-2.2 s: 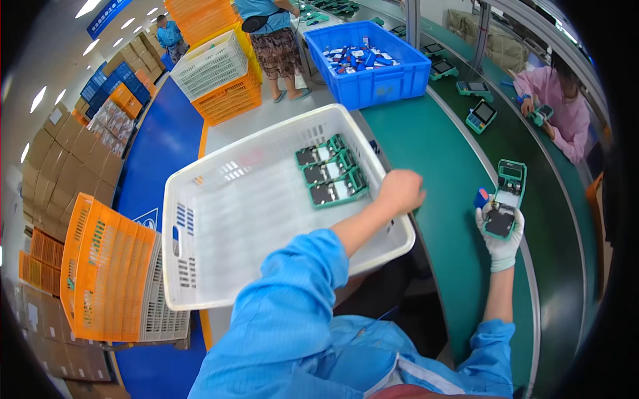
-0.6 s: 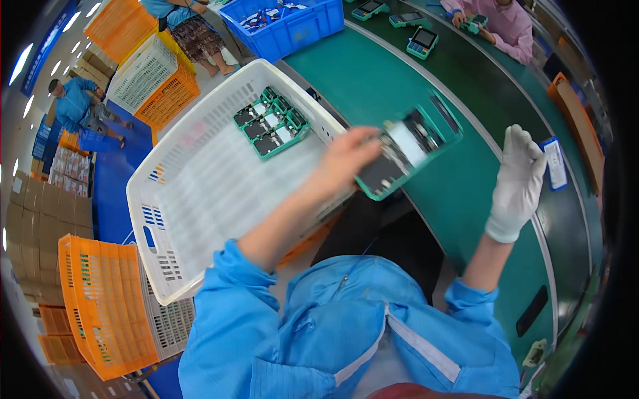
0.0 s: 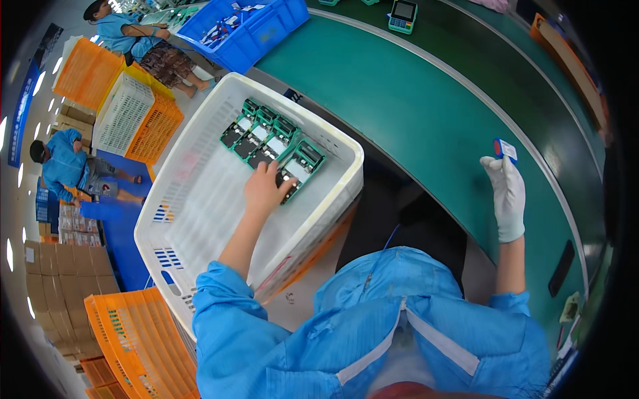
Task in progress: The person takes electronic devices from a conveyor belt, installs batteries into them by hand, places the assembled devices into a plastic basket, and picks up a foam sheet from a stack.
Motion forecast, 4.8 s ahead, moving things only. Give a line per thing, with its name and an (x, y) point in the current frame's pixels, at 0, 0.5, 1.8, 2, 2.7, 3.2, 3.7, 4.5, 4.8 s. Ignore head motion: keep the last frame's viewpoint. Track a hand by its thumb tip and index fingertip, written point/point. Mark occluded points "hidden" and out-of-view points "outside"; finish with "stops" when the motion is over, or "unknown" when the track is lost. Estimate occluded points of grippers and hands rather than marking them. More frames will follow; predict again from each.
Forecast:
green handheld terminal: (297, 171) (292, 163) (283, 168) stops
green handheld terminal: (402, 16) (402, 16) (407, 24) (425, 64) (461, 139) (335, 138) (312, 187) (309, 181) (309, 181)
blue battery pack: (505, 152) (397, 132) hidden hidden hidden hidden hidden hidden hidden
blue battery pack: hidden hidden (384, 36) (369, 78) (452, 148) (539, 139) (523, 136) (282, 122) (303, 213)
left hand: (291, 181)/(276, 163) (302, 176)/(285, 153) (358, 115)/(345, 114) (402, 108)/(397, 112) (441, 151)/(432, 124) (298, 165)/(296, 142) (293, 192)/(294, 187) (251, 163)/(279, 161) (257, 190)/(277, 187)
right hand: (509, 159)/(494, 166) (398, 115)/(404, 133) (427, 29)/(418, 21) (422, 78)/(411, 65) (445, 136)/(440, 121) (536, 145)/(516, 137) (512, 141)/(490, 139) (266, 140)/(288, 142) (287, 207)/(305, 204)

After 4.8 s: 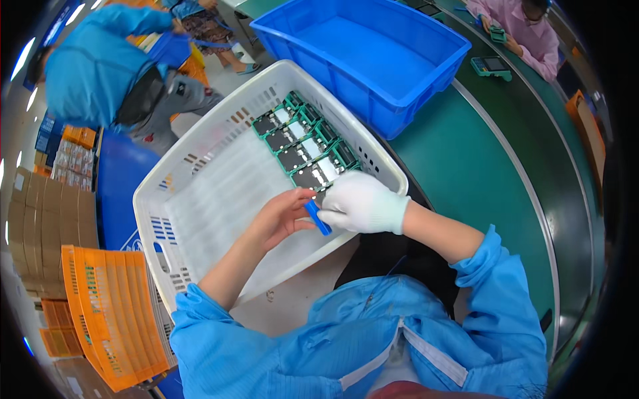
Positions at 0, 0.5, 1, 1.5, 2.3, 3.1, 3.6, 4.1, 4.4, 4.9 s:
green handheld terminal: (491, 68) (491, 68) (491, 68) (491, 68) (511, 87) (529, 171) (540, 186) (530, 205) (515, 236) (507, 242)
blue battery pack: (318, 216) (335, 26) stops
blue battery pack: hidden hidden hidden hidden hidden (465, 143) (481, 156) (480, 218) (484, 224) (502, 227)
blue plastic bin: (361, 58) (368, 49) (344, 33) stops
left hand: (297, 185)/(314, 187) (406, 116)/(391, 85) (353, 68)/(348, 52) (425, 131)/(426, 121) (427, 141)/(424, 139) (481, 187)/(485, 173) (473, 196)/(503, 180) (486, 211)/(494, 178) (481, 217)/(482, 197) (496, 216)/(495, 196)
right hand: (326, 212)/(342, 213) (431, 105)/(431, 85) (486, 177)/(491, 166) (487, 165)/(498, 150) (504, 89)/(519, 78) (510, 175)/(502, 151) (488, 195)/(529, 172) (490, 193)/(506, 174) (489, 201)/(488, 192) (507, 201)/(507, 178)

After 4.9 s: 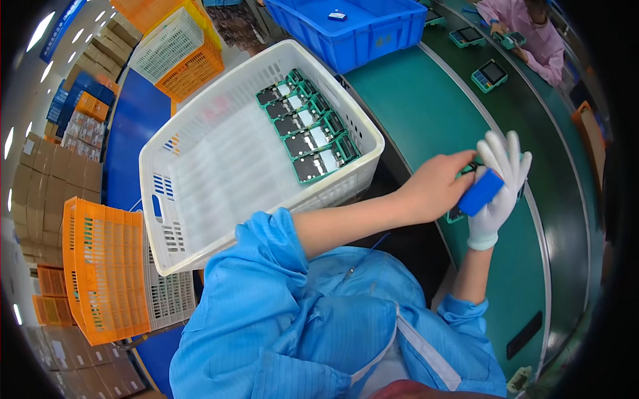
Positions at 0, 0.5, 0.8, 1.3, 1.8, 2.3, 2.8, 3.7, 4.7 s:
green handheld terminal: (474, 187) (465, 161) (446, 140) (466, 153) (484, 172) (479, 172) (445, 155) (230, 134) (236, 127)
blue battery pack: (480, 193) (477, 196) (458, 187) (433, 206) (430, 232) (431, 232) (536, 265) (309, 12) (309, 12)
left hand: (473, 180)/(474, 164) (456, 178)/(456, 152) (437, 162)/(437, 132) (427, 179)/(435, 141) (440, 193)/(447, 164) (439, 191)/(443, 166) (425, 160)/(424, 147) (218, 130)/(219, 130) (238, 143)/(226, 127)
right hand: (484, 164)/(483, 142) (464, 158)/(460, 142) (446, 143)/(454, 116) (433, 172)/(445, 152) (444, 205)/(465, 191) (442, 197)/(454, 182) (499, 223)/(491, 225) (403, 62)/(402, 62) (461, 154)/(462, 142)

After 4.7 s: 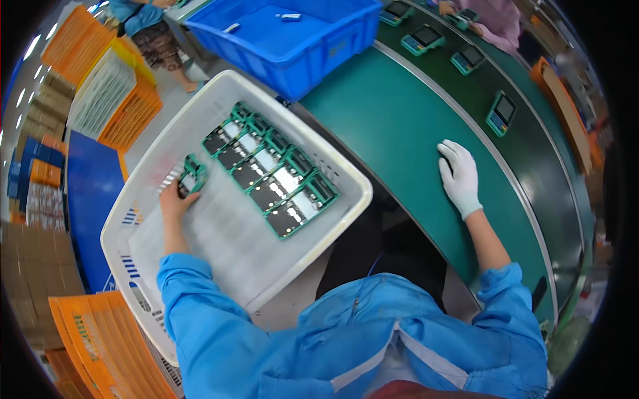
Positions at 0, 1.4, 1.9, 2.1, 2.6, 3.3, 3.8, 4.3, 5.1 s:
green handheld terminal: (501, 113) (474, 191) (475, 212) (460, 216) (466, 237) (478, 246) (485, 255) (478, 250) (201, 209)
blue battery pack: hidden (371, 176) (417, 218) (404, 219) (462, 228) (425, 263) (439, 281) (449, 296) (458, 183)
left hand: (199, 193)/(181, 177) (441, 225)/(442, 214) (435, 236)/(445, 198) (433, 236)/(431, 202) (450, 247)/(448, 222) (444, 270)/(452, 235) (454, 275)/(458, 258) (442, 258)/(438, 249) (196, 209)/(192, 208)
right hand: (447, 161)/(446, 148) (487, 197)/(454, 169) (446, 212)/(473, 188) (438, 212)/(448, 194) (459, 226)/(452, 215) (455, 261)/(468, 256) (466, 277)/(482, 267) (478, 299)/(483, 291) (437, 214)/(435, 210)

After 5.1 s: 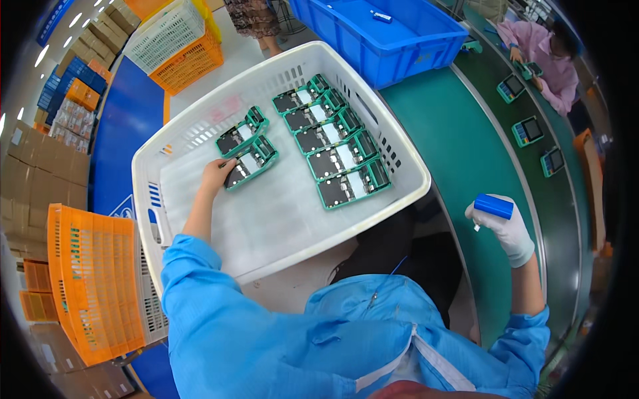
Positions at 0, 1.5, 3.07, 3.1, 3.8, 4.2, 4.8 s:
green handheld terminal: (250, 163) (257, 149) stops
green handheld terminal: (552, 162) (566, 189) (528, 251) (528, 251) (530, 239) (426, 185) (266, 172)
blue battery pack: (493, 206) (346, 13) stops
blue battery pack: hidden hidden (498, 271) (497, 270) (513, 270) (565, 230) (491, 197)
left hand: (245, 160)/(239, 160) (450, 231)/(470, 198) (492, 250)/(506, 219) (491, 250)/(505, 220) (499, 247)/(508, 208) (378, 179)/(381, 155) (264, 185)/(250, 161)
right hand: (477, 218)/(475, 216) (555, 183)/(569, 194) (498, 238)/(504, 225) (496, 238)/(501, 225) (517, 237)/(513, 210) (561, 240)/(547, 234) (504, 195)/(491, 221)

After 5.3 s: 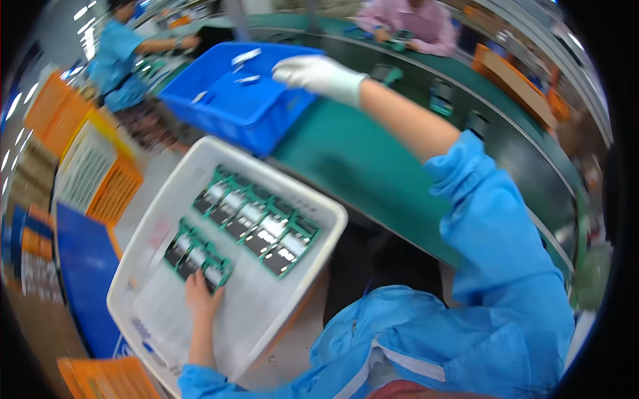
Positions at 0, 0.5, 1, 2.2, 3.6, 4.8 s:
green handheld terminal: (475, 126) (474, 130) (476, 140) (449, 207) (234, 292) (250, 293)
green handheld terminal: (441, 98) (441, 98) (441, 98) (441, 98) (441, 98) (494, 120)
blue battery pack: (246, 57) (281, 64) stops
blue battery pack: hidden hidden (456, 154) (446, 246) (318, 147) (259, 61)
left hand: (223, 290)/(199, 270) (214, 284)/(200, 268) (407, 242)/(405, 231) (428, 235)/(423, 204) (246, 313)/(226, 288) (301, 286)/(294, 270)
right hand: (283, 83)/(284, 77) (464, 129)/(485, 116) (494, 145)/(469, 137) (427, 221)/(426, 208) (320, 127)/(337, 150) (490, 123)/(492, 121)

